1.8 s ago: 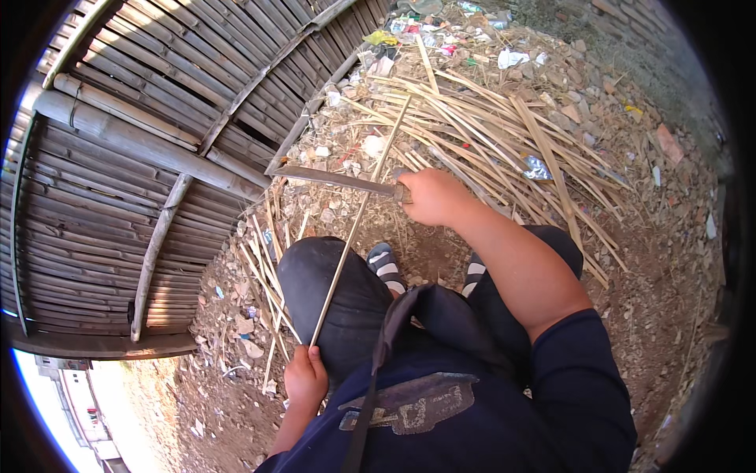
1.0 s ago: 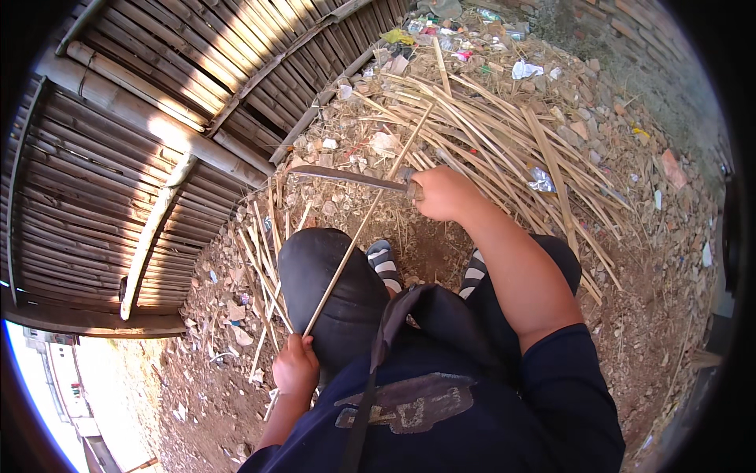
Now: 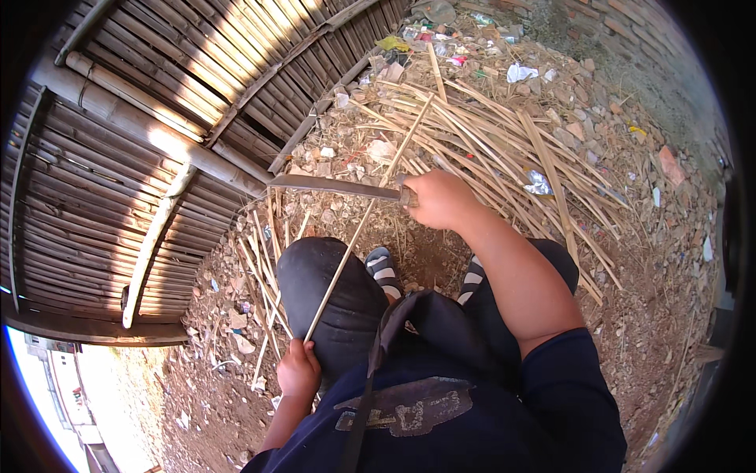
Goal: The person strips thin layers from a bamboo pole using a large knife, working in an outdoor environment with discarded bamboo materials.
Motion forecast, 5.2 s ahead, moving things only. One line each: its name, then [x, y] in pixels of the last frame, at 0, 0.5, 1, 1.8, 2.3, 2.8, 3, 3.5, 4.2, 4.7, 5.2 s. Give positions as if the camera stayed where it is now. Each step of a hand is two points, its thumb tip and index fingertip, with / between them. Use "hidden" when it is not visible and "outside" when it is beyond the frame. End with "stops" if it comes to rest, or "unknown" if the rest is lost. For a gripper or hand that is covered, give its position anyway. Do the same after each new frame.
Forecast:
large machete knife: [345, 188] [355, 170] [362, 171] [349, 206] [379, 147] [378, 156] [340, 223] [339, 221] [384, 150] [368, 170] [382, 150]
thin bamboo strip: [365, 219] [352, 209] [356, 213] [366, 220] [368, 218] [367, 224] [367, 225] [370, 220] [370, 218] [366, 216] [364, 218]
left hand: [309, 343]/[303, 349] [310, 340]/[303, 348] [309, 336]/[302, 345] [309, 336]/[301, 343] [307, 337]/[299, 345] [308, 335]/[299, 343] [309, 337]/[301, 346] [306, 335]/[300, 343] [308, 333]/[302, 343] [305, 331]/[301, 342] [303, 328]/[301, 341]
right hand: [415, 211]/[413, 199] [417, 203]/[419, 191] [429, 194]/[425, 180] [419, 211]/[411, 200] [436, 185]/[436, 169] [431, 192]/[428, 180] [415, 222]/[404, 211] [411, 224]/[402, 207] [437, 187]/[434, 173] [420, 205]/[416, 193] [431, 190]/[427, 173]

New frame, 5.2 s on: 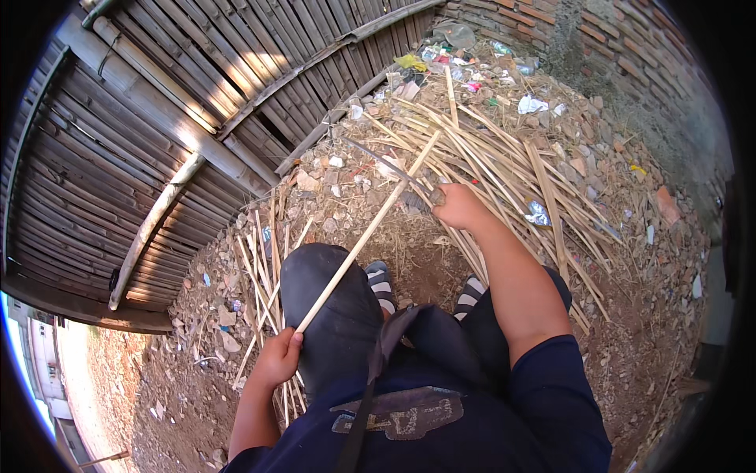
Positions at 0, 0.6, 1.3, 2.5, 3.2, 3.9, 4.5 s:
large machete knife: [393, 168] [396, 156] [402, 151] [438, 141] [533, 167] [519, 190] [474, 232]
thin bamboo strip: [369, 232] [367, 227] [358, 221] [273, 297] [273, 297] hidden hidden
left hand: [299, 333]/[295, 346] [295, 331]/[294, 350] [291, 334]/[288, 347] [288, 352]/[271, 348] [280, 333]/[258, 334] [296, 362]/[273, 355] [293, 369]/[287, 365]
right hand: [436, 211]/[433, 194] [432, 203]/[435, 192] [446, 198]/[451, 187] [468, 186]/[478, 176] [535, 228]/[547, 231] [517, 246]/[528, 243] [509, 313]/[514, 310]

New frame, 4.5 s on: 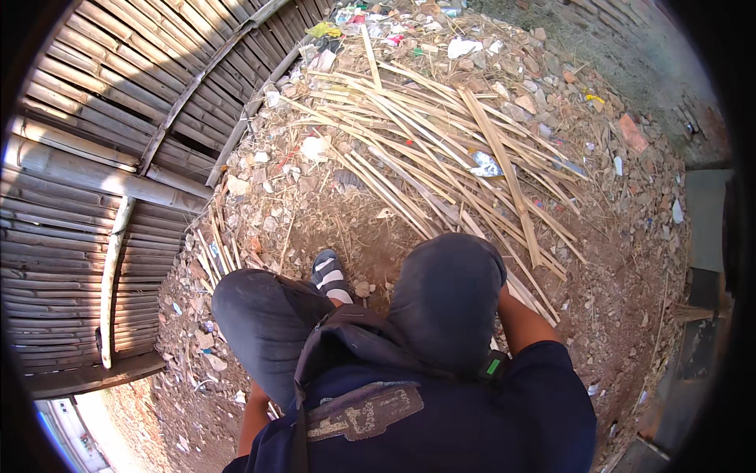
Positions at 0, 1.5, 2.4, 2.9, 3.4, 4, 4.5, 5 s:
large machete knife: [423, 195] [521, 208] hidden hidden hidden hidden hidden hidden
left hand: [276, 373]/[270, 369] [267, 350]/[270, 349] [279, 384]/[280, 383] [276, 366]/[273, 362] [283, 371]/[284, 374] [280, 372]/[276, 371] [277, 378]/[276, 380] [279, 369]/[277, 369]
right hand: [476, 276]/[482, 270] [532, 284]/[535, 273] [486, 291]/[488, 286] [492, 293]/[492, 285] [494, 283]/[499, 277] [486, 282]/[491, 280] [480, 285]/[486, 279] [482, 290]/[484, 277]

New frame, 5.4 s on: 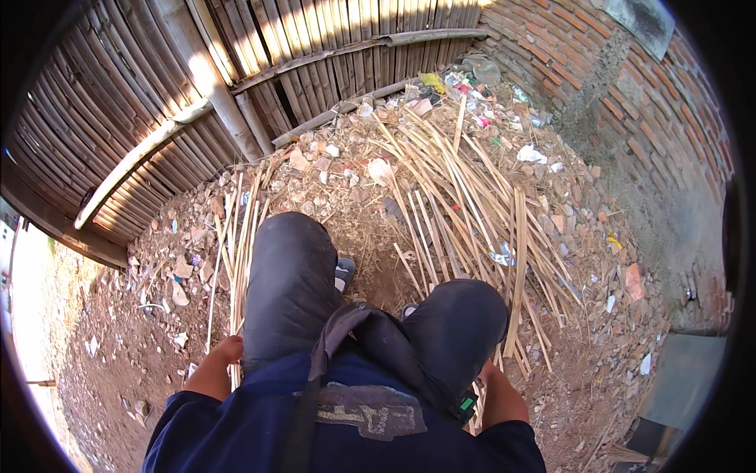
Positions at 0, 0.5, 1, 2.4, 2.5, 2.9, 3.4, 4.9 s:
large machete knife: hidden hidden hidden [464, 262] [461, 263] [388, 207] [341, 204] [377, 169]
long thin bamboo strip: hidden hidden hidden [361, 269] [362, 279] [364, 216] [372, 212] [373, 205]
left hand: [246, 345]/[248, 345] [255, 352]/[256, 357] [259, 345]/[257, 349] [279, 258]/[271, 237] [273, 274]/[258, 260] [250, 309]/[242, 314] [241, 314]/[241, 301] [255, 290]/[252, 304]
right hand: [461, 362]/[461, 357] [458, 363]/[456, 360] [459, 362]/[458, 362] [521, 320]/[526, 298] [520, 317]/[523, 294] [443, 259]/[458, 240] [389, 241]/[397, 222] [405, 217]/[415, 211]

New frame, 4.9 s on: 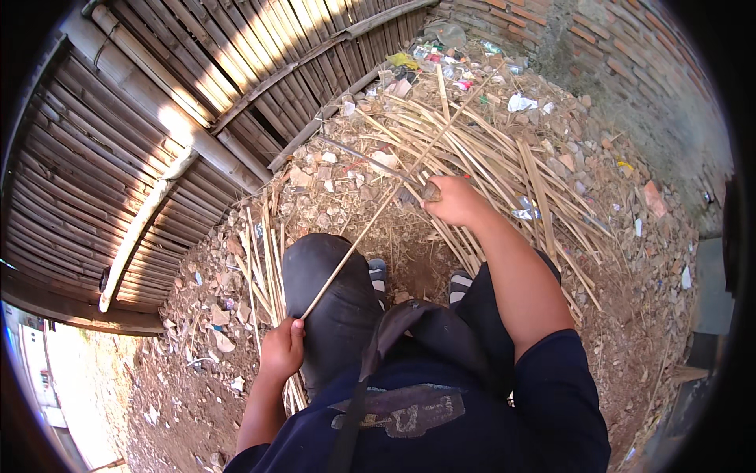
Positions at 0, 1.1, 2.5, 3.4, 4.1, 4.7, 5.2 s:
large machete knife: [380, 166] [359, 204] [366, 187] [355, 206] [353, 207] [353, 216] [408, 160]
left hand: [298, 321]/[299, 334] [300, 325]/[298, 337] [304, 342]/[298, 346] [304, 340]/[298, 351] [298, 341]/[294, 352] [303, 342]/[294, 349] [302, 336]/[293, 344]
right hand: [422, 204]/[429, 196] [425, 224]/[425, 209] [418, 217]/[428, 194] [422, 223]/[417, 211] [420, 228]/[417, 217] [428, 229]/[422, 218] [445, 197]/[443, 182]

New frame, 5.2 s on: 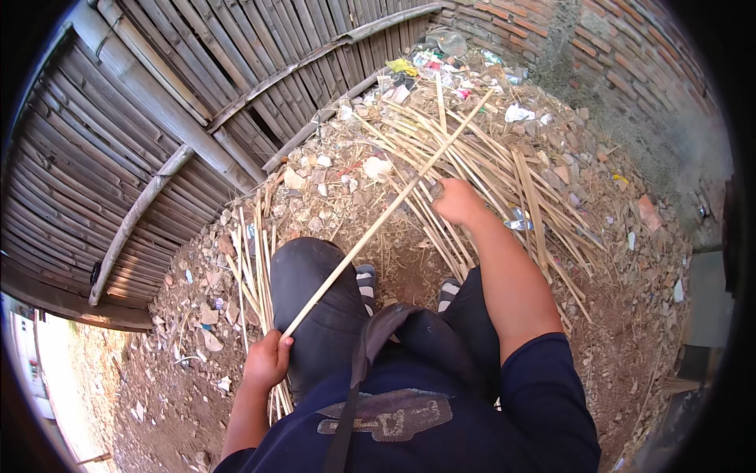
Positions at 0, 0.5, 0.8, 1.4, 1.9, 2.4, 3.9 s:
large machete knife: [404, 164] [417, 129] [438, 110] [379, 153] [374, 180] [351, 240] [375, 201]
long thin bamboo strip: [386, 215] [389, 200] [399, 206] [395, 211] [386, 224] [386, 225] [394, 222]
left hand: [290, 337]/[280, 345] [286, 336]/[278, 347] [286, 354]/[277, 361] [297, 350]/[288, 353] stops
right hand: [439, 203]/[438, 188] [430, 185]/[436, 180] [422, 175]/[429, 179] [408, 204]/[415, 193] [424, 219]/[426, 210] [426, 234]/[424, 221] [446, 214]/[443, 205]

